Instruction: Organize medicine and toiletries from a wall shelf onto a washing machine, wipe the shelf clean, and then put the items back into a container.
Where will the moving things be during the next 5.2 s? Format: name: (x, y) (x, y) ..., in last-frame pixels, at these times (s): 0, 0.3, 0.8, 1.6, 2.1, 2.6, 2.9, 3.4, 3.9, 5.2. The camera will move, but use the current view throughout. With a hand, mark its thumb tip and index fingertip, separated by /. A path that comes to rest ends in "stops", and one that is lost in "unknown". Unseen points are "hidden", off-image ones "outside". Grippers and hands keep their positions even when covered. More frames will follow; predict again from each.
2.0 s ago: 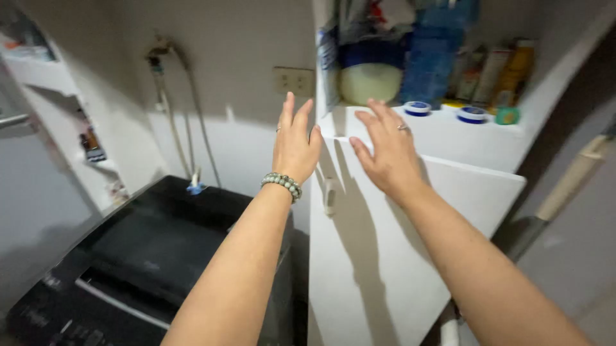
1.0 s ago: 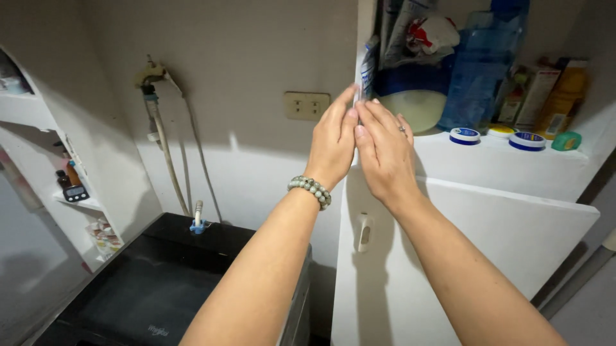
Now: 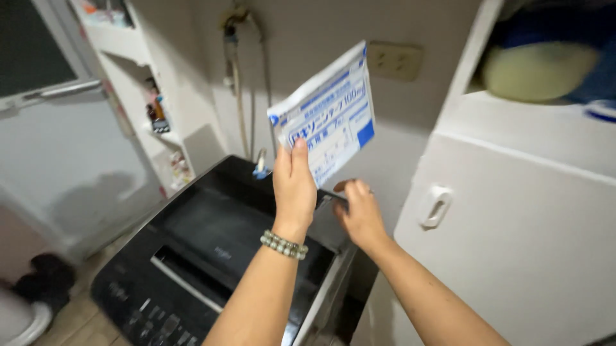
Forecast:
blue and white medicine patch packet: (325, 120) (280, 190) (219, 202) (291, 208) (301, 211) stops
blue and white medicine patch packet: outside outside outside outside outside outside outside outside outside (297, 206)
dark gray cloth: (329, 210) (344, 217) (167, 304) (183, 297) stops
left hand: (300, 142)/(309, 134) (256, 199)/(265, 188) (194, 217)/(203, 206) (280, 217)/(279, 204) (325, 174)/(318, 147) (541, 57)/(548, 17) (559, 21)/outside (532, 34)/outside (467, 68)/(489, 18) (281, 231)/(266, 215)
right hand: (338, 206)/(339, 190) (325, 243)/(321, 220) (193, 311)/(197, 310) (312, 235)/(313, 230) (369, 176)/(368, 164) (555, 93)/(562, 69) (572, 91)/(583, 61) (570, 74)/(588, 42) (549, 81)/(575, 50) (333, 221)/(337, 212)

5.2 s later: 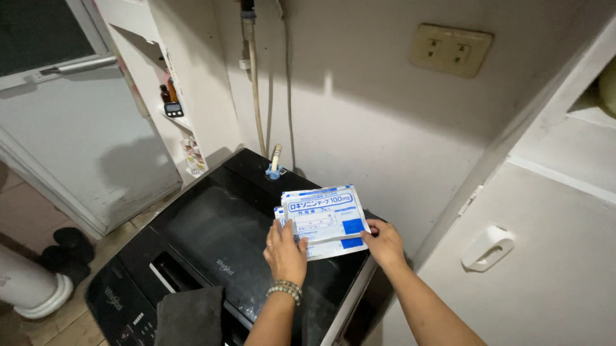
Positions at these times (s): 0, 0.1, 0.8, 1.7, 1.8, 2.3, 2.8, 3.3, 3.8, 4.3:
petroleum jelly jar with blue lid: (608, 88) (608, 88) (608, 88) outside outside outside (539, 123) (316, 242) (253, 256) (254, 213)
left hand: (303, 241)/(288, 221) (302, 240)/(287, 220) (563, 146)/(581, 88) outside outside outside (591, 188)/(504, 73) (322, 280)/(271, 217) (264, 284)/(216, 250) (266, 236)/(223, 207)
right hand: (363, 232)/(368, 221) (363, 232)/(370, 218) (590, 163)/outside outside outside outside outside (336, 260)/(355, 216) (274, 273)/(282, 228) (271, 248)/(278, 208)

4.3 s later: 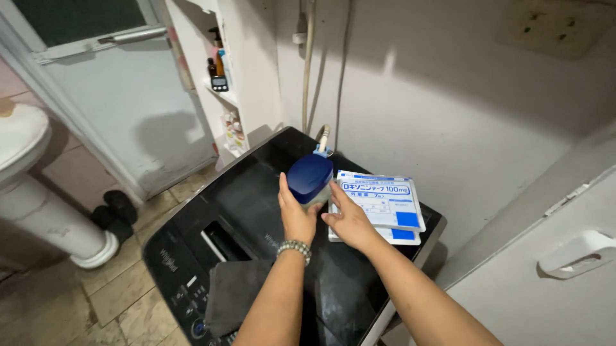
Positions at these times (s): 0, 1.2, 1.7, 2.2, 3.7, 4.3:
petroleum jelly jar with blue lid: (311, 181) (341, 172) stops
left hand: (318, 206)/(280, 173) outside outside outside outside outside
right hand: (324, 216)/(333, 179) outside outside outside outside outside

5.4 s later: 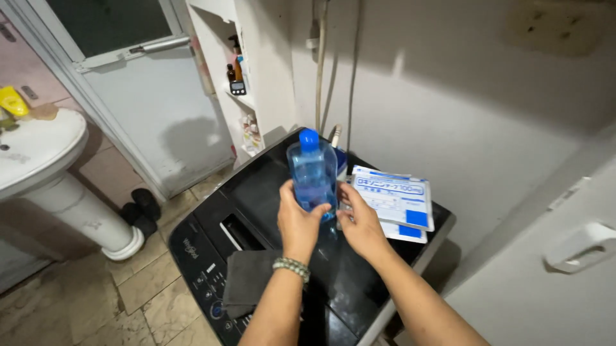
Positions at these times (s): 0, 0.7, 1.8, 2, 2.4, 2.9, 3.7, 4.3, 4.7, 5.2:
small light blue box: outside outside outside outside outside outside (396, 181) (307, 202) stops
small amber bottle with white cap: hidden hidden outside outside outside outside (345, 228) (327, 221) (329, 222) (336, 213)
left hand: (327, 206)/(295, 182) (331, 202)/(298, 176) outside outside outside outside (320, 216)/(315, 191) (311, 213)/(303, 180) (312, 220)/(286, 179) (319, 221)/(291, 182)
right hand: (340, 213)/(343, 184) (339, 215)/(344, 185) outside outside outside outside (335, 230)/(344, 224) (323, 224)/(325, 216) (324, 225)/(330, 220) (343, 206)/(340, 200)

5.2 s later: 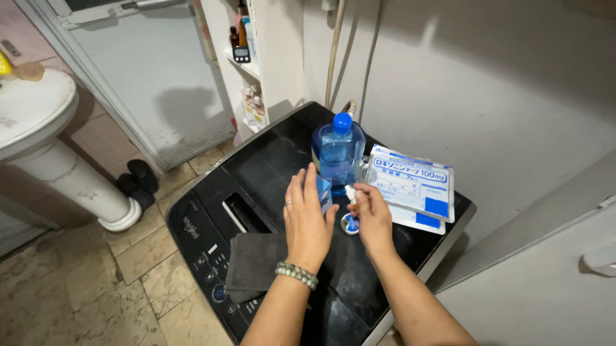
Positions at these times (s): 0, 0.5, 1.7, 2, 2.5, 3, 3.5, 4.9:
round dark blue and white tin: outside outside outside outside outside outside (367, 222) (347, 226)
small green container: hidden hidden hidden hidden hidden outside (396, 225) (378, 214)
left hand: (335, 209)/(307, 165) (332, 197)/(329, 172) outside unknown
right hand: (359, 193)/(356, 186) (342, 201)/(344, 188) unknown

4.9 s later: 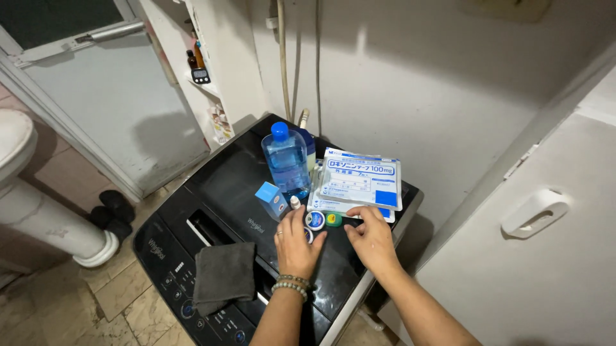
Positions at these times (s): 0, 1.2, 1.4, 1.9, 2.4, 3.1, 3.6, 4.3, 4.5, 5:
small blue and white tin: (315, 220) (323, 226) (328, 221) stops
round dark blue and white tin: (307, 235) (298, 221) (301, 220) stops
small green container: (333, 219) (341, 219) (342, 218) (349, 217) stops
black tub stuffed with red and white plastic bag: outside outside outside outside outside outside outside (308, 220) (298, 229) (275, 221)
left hand: (324, 235)/(302, 207) (304, 237)/(292, 222) (313, 231)/(300, 216) (583, 123)/outside outside outside outside (306, 275)/(307, 263) (296, 276)/(293, 264) (276, 259)/(271, 252)
right hand: (347, 228)/(351, 215) (315, 228)/(318, 220) (329, 217)/(334, 209) outside outside outside outside (310, 270)/(339, 214) (301, 269)/(327, 216) (289, 262)/(304, 212)

